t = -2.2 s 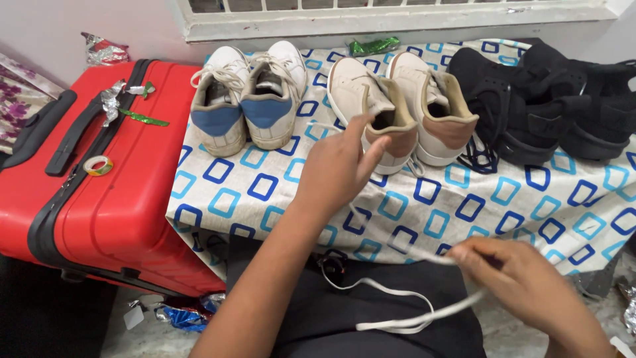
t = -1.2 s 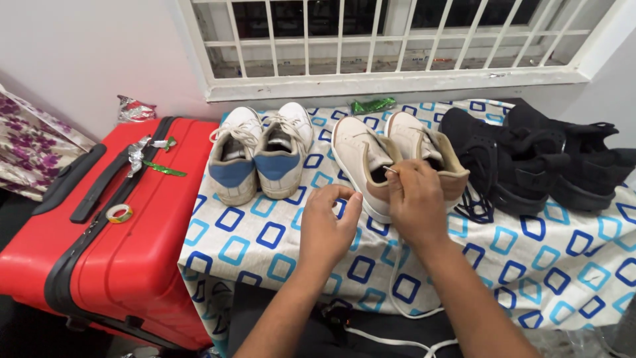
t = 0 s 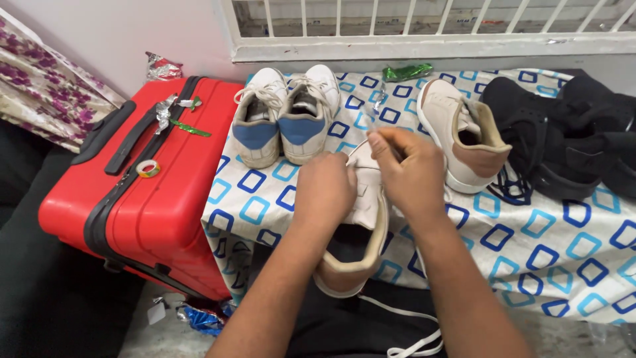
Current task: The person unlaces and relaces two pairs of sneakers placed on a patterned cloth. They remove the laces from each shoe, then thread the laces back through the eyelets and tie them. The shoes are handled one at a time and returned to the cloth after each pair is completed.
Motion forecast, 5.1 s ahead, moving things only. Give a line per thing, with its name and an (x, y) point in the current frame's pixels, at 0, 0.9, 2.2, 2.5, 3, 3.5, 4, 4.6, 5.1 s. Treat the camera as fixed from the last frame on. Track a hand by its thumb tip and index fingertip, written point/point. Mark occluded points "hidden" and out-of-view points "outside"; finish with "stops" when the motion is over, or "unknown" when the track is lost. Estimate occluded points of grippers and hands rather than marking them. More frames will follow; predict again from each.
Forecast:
white shoelace: (422, 298) (416, 293) (414, 283) (405, 272) (403, 281) (365, 163) (367, 164) (337, 161) (348, 161)
left hand: (352, 168)/(344, 167) (338, 163)/(341, 158) (346, 160)/(344, 150) (321, 153)/(331, 143) (343, 160)/(342, 149) (249, 156)/(252, 143) (346, 161)/(344, 148) (242, 153)/(239, 146) (340, 161)/(340, 160)
right hand: (373, 137)/(373, 135) (364, 166)/(368, 162) (359, 168)/(364, 162) (362, 167)/(367, 159) stops

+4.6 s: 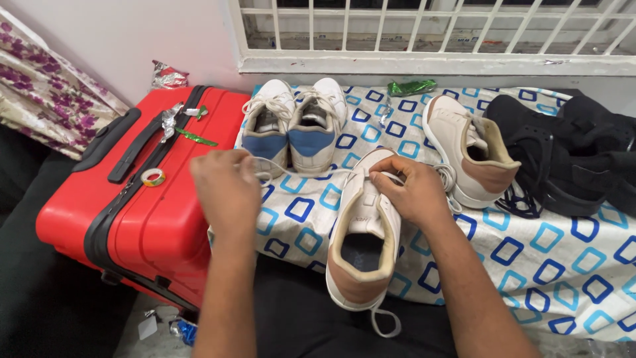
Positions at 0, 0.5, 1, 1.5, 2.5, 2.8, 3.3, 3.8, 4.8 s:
white shoelace: (343, 173) (353, 173) (323, 164) (383, 181) (379, 177) (426, 184) (391, 113) (323, 173) (316, 176)
left hand: (247, 162)/(245, 156) (345, 172)/(345, 172) (376, 188)/(365, 165) (391, 197)/(379, 175) (424, 199)/(425, 166) (470, 203)/(473, 180) (297, 43)/(304, 19) (397, 157)/(399, 136) (383, 171)/(388, 164)
right hand: (374, 177)/(375, 173) (372, 178)/(373, 172) (373, 180)/(375, 172) (431, 183)/(431, 171) (562, 245)/(549, 236) (488, 183)/(485, 165) (496, 183)/(489, 163) (411, 183)/(416, 173) (386, 191)/(400, 175)

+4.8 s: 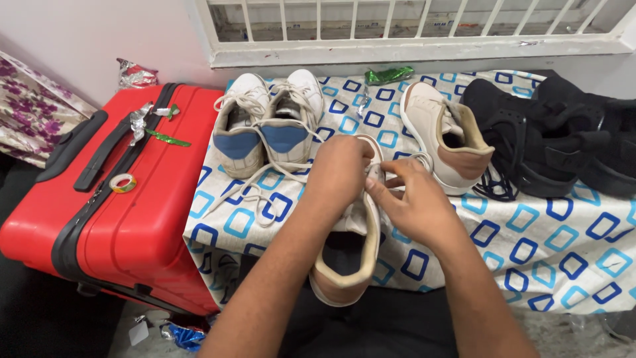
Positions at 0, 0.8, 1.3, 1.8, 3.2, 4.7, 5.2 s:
beige sneaker with brown heel: (348, 221) (362, 223) (371, 222) (372, 223) (364, 226) (356, 221) (356, 217)
white shoelace: (296, 171) (297, 171) (296, 172) (295, 172) (381, 172) (351, 168) (346, 166)
left hand: (364, 163)/(368, 156) (367, 169)/(370, 163) (375, 174)/(378, 161) (377, 175)/(378, 161) (373, 175)/(368, 155) (332, 163)/(321, 142) (307, 157)/(310, 163)
right hand: (367, 183)/(381, 166) (394, 204)/(385, 172) (411, 203)/(390, 169) (408, 204)/(386, 168) (615, 153)/(598, 158) (380, 173)/(380, 169) (416, 159)/(407, 163)

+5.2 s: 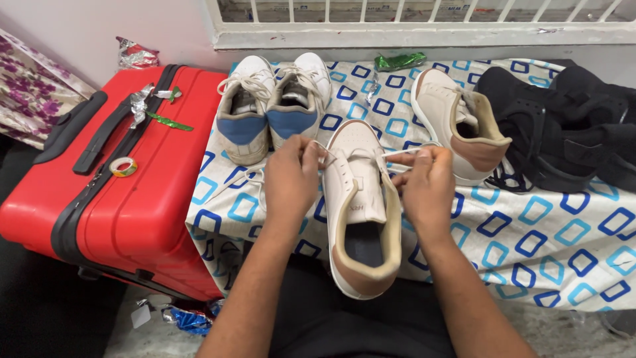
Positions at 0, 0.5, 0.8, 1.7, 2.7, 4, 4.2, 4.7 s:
white shoelace: (353, 155) (363, 154) (367, 156) hidden (370, 154) (344, 153) stops
left hand: (312, 146)/(316, 151) (226, 118)/(248, 111) (199, 140)/(170, 108) (347, 170)/(338, 152) (357, 173)/(346, 149) (337, 151)/(333, 139) (338, 152)/(333, 139) (348, 162)/(343, 147)
right hand: (425, 150)/(416, 154) (458, 142)/(446, 138) (433, 113)/(426, 112) unknown

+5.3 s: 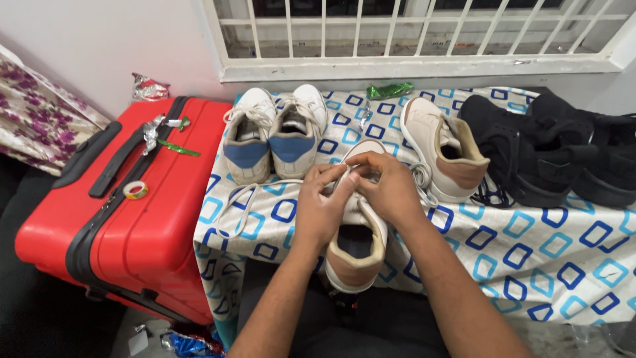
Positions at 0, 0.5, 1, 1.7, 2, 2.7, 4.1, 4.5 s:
beige sneaker with brown heel: (358, 215) (358, 213) (358, 210) (359, 203) (362, 198) (361, 201) stops
white shoelace: (340, 176) (342, 171) (365, 176) (365, 172) (367, 171) (366, 170) (365, 172) (339, 172)
left hand: (351, 180)/(347, 169) (343, 165)/(344, 157) (331, 165)/(335, 157) (321, 163)/(327, 156) (345, 168)/(347, 160) (336, 172)/(342, 164) (338, 181)/(335, 170) (256, 179)/(256, 171)
right hand: (351, 182)/(351, 162) (352, 179)/(352, 162) (323, 250)/(339, 217) (317, 257)/(327, 236) (318, 257)/(327, 238) (322, 258)/(329, 241) (322, 254)/(326, 236) (328, 252)/(330, 238)

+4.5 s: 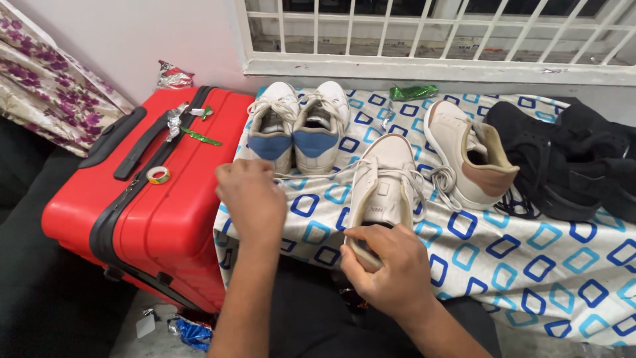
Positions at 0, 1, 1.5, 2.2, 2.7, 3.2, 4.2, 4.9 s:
white shoelace: (358, 171) (342, 172) (337, 175) (319, 181) (303, 186) (289, 192) (264, 185) (262, 190)
left hand: (275, 173)/(275, 165) (337, 182)/(332, 162) (295, 193)/(299, 188) (330, 184)/(317, 215) (307, 223)/(299, 232) (252, 233)/(231, 240) (122, 214)/(116, 199) (34, 225)/(18, 211)
right hand: (345, 250)/(348, 237) (350, 250)/(353, 237) (350, 248)/(352, 235) (356, 241)/(357, 229) (357, 238)/(361, 225) (361, 238)/(364, 224) (366, 236)/(369, 221) (367, 220)/(371, 208)

